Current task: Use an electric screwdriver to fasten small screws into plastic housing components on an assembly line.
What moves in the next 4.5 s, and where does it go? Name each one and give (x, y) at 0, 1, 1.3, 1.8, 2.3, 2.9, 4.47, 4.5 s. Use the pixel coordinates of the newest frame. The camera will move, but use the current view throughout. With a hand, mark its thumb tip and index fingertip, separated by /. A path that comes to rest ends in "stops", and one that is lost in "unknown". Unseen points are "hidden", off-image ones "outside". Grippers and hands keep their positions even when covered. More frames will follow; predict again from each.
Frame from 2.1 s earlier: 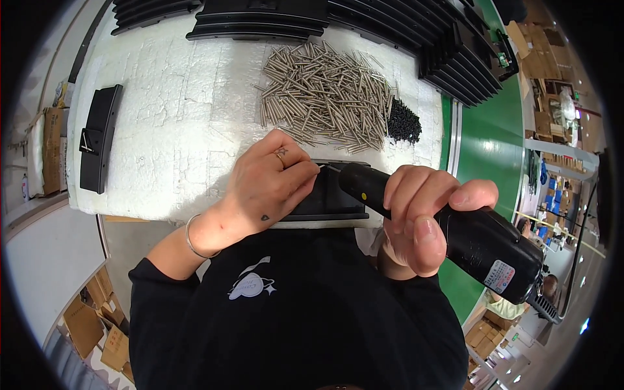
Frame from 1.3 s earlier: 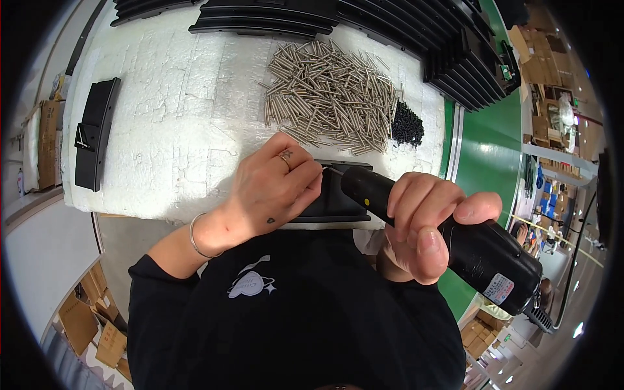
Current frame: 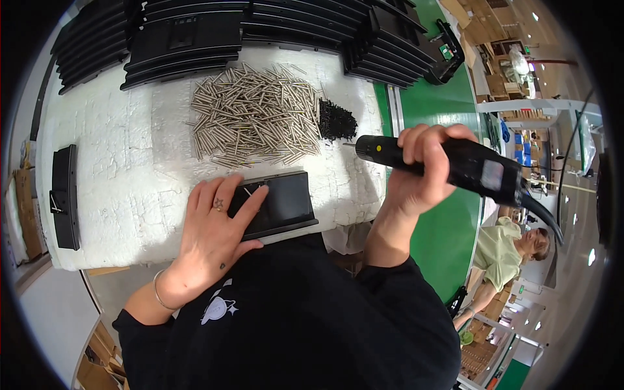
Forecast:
black electric screwdriver: (444, 163) (440, 190) (441, 213) (425, 229) (409, 214) (397, 219) (304, 221) (306, 220)
black plastic housing pieces: (263, 206) (256, 205) (251, 204) (251, 204) (251, 204) (251, 204) (251, 210) (251, 210)
small metal spring: hidden hidden hidden hidden hidden (215, 171) (240, 188) (238, 188)
left hand: (254, 243)/(260, 194) (250, 236)/(259, 175) (296, 198)/(305, 172) (293, 199)/(284, 186) (203, 128)/(205, 116) (194, 175)/(199, 166) (240, 205)/(239, 197) (240, 205)/(238, 197)
right hand: (432, 139)/(453, 122) (460, 191)/(484, 159) (471, 227)/(496, 191) (452, 256)/(488, 217) (421, 225)/(450, 186) (405, 232)/(442, 190) (243, 231)/(267, 196) (238, 232)/(264, 195)

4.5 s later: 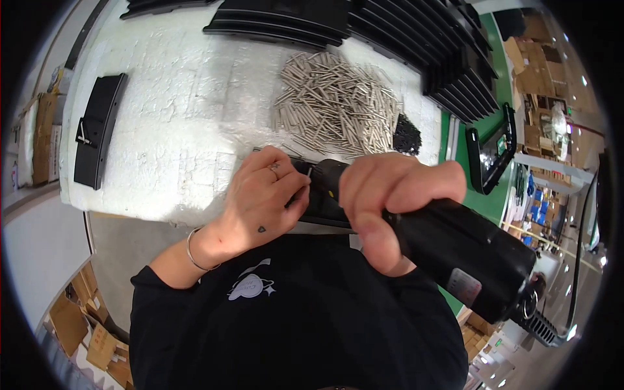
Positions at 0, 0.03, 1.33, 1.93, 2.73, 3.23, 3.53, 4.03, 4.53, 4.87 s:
black electric screwdriver: (424, 229) (425, 228) (506, 220) (503, 236) (476, 238) (474, 240) (474, 241) (467, 241) (457, 241) (450, 236)
black plastic housing pieces: (310, 197) (310, 197) (321, 202) (321, 202) (321, 202) (321, 202) (321, 202) (321, 202) (330, 204) (328, 205)
small metal spring: (309, 173) (308, 173) (320, 193) stops
left hand: (301, 189)/(304, 181) (301, 189)/(303, 182) (399, 154)/(404, 150) (408, 172)/(410, 163) (274, 154)/(278, 150) (285, 132)/(283, 129) (297, 132)/(295, 127) (318, 185)/(328, 177) (316, 189)/(323, 182) (318, 188)/(322, 184)
right hand: (350, 224)/(399, 199) (345, 223)/(396, 197) (507, 216)/(526, 203) (510, 248)/(531, 235) (484, 249)/(511, 228) (478, 252)/(508, 230) (477, 252)/(506, 229) (459, 257)/(501, 234) (428, 253)/(479, 231) (419, 245)/(469, 224)

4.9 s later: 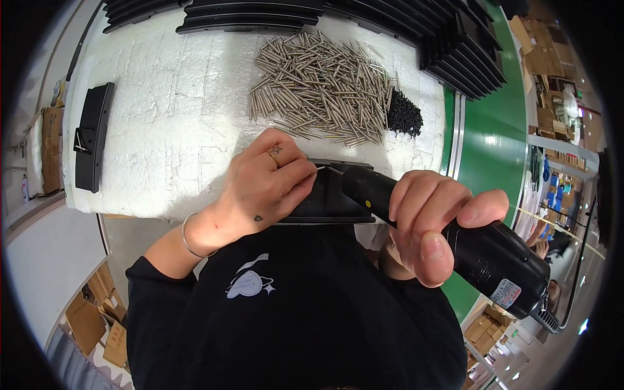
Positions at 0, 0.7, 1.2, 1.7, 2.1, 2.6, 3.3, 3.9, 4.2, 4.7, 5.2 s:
black electric screwdriver: (447, 230) (427, 225) (504, 195) (491, 165) (489, 176) (489, 163) (507, 189) (511, 198) (514, 200) (518, 204) (502, 205)
black plastic housing pieces: (317, 194) (318, 196) (314, 191) (312, 188) (302, 198) (80, 136) (89, 134) (84, 138) stops
small metal spring: (320, 169) (321, 170) (318, 172) (313, 186) (298, 185) (68, 131) hidden hidden hidden hidden hidden
left hand: (307, 176)/(310, 172) (308, 183)/(312, 177) (304, 223)/(331, 174) (300, 208)/(318, 160) (276, 226)/(301, 151) (91, 139)/(61, 118) (100, 153)/(72, 110) (402, 136)/(408, 120) (401, 133)/(407, 120) (407, 138)/(408, 122) (346, 70)/(360, 21)
right hand: (408, 240)/(471, 216) (359, 231)/(419, 201) (507, 181)/(533, 162) (485, 141)/(501, 133) (497, 157)/(515, 147) (498, 151)/(508, 138) (512, 173)/(527, 160) (516, 189)/(534, 175) (520, 195)/(538, 183) (524, 206)/(543, 191) (510, 204)/(530, 189)

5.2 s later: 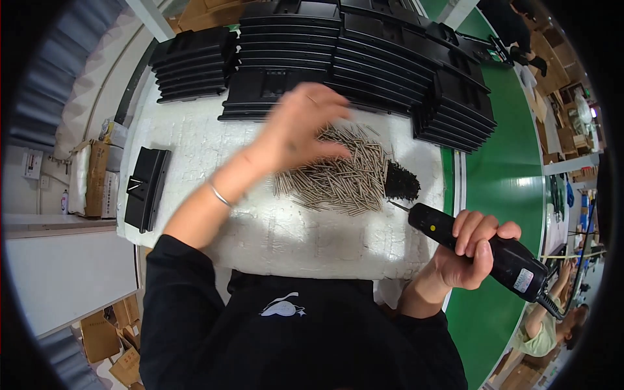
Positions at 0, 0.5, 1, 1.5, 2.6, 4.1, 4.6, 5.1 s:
black electric screwdriver: (478, 248) (477, 256) (471, 242) (468, 257) (373, 275) (466, 211) (485, 245) (487, 265)
black plastic housing pieces: (275, 83) (273, 82) (314, 251) (310, 251) (312, 256) (317, 248) (309, 254) (309, 254)
left hand: (343, 152)/(347, 110) (261, 101)/(264, 57) (304, 265)/(308, 220) (282, 210)/(282, 208) (298, 246)/(302, 235) (323, 240)/(324, 228) (391, 203)/(395, 193) (400, 214)/(392, 199)
right hand: (485, 245)/(508, 226) (486, 252)/(508, 234) (490, 244)/(511, 219) (483, 261)/(504, 239) (345, 281)/(382, 260) (452, 192)/(470, 178) (484, 231)/(510, 215) (497, 270)/(521, 248)

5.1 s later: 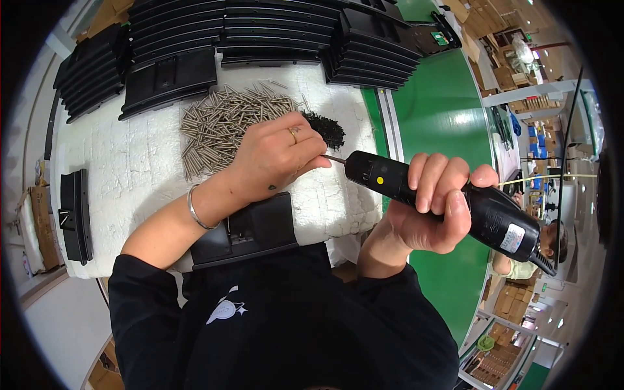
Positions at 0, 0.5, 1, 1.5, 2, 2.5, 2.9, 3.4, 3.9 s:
black electric screwdriver: (444, 200) (421, 228) (400, 206) (390, 217) (325, 245) (304, 239) (269, 243) (334, 213) (413, 151)
black plastic housing pieces: (243, 230) (243, 230) (243, 230) (243, 230) (253, 231) (253, 233) (253, 233) (252, 230) (264, 248)
small metal spring: hidden hidden (195, 146) (184, 167) (243, 207) (244, 209) (245, 209) (247, 215) hidden
left hand: (328, 165)/(315, 151) (315, 202)/(306, 183) (191, 151)/(187, 147) (180, 173)/(182, 160) (238, 220)/(237, 213) (236, 217)/(236, 212) (240, 221)/(237, 216) (243, 233)/(238, 219) (249, 277)/(262, 229)
right hand: (459, 203)/(483, 173) (441, 239)/(469, 205) (416, 206)/(443, 168) (409, 221)/(433, 182) (309, 261)/(351, 225) (284, 252)/(320, 214) (239, 254)/(263, 223) (325, 224)/(363, 167) (400, 128)/(416, 114)

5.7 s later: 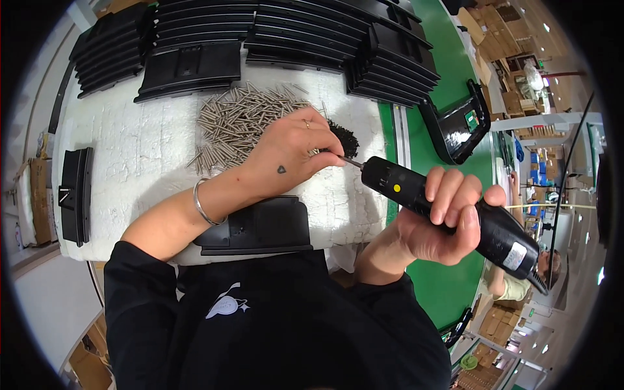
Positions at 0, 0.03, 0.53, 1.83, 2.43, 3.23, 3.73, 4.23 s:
black electric screwdriver: (451, 212) (450, 215) (442, 240) (339, 252) (309, 238) (279, 236) (242, 239) (411, 172)
small metal spring: hidden hidden hidden (227, 199) (235, 202) (239, 201) (240, 207) hidden
left hand: (337, 163)/(334, 152) (337, 164)/(334, 154) (324, 172)/(320, 162) (217, 204)/(216, 197) (229, 214)/(227, 206) (233, 214)/(231, 209) (241, 220)/(236, 219) (249, 246)/(245, 213)
right hand: (469, 212)/(495, 186) (470, 217)/(498, 191) (470, 259)/(506, 232) (341, 272)/(394, 226) (285, 247)/(316, 209) (257, 249)/(287, 214) (217, 246)/(241, 213) (403, 152)/(423, 127)

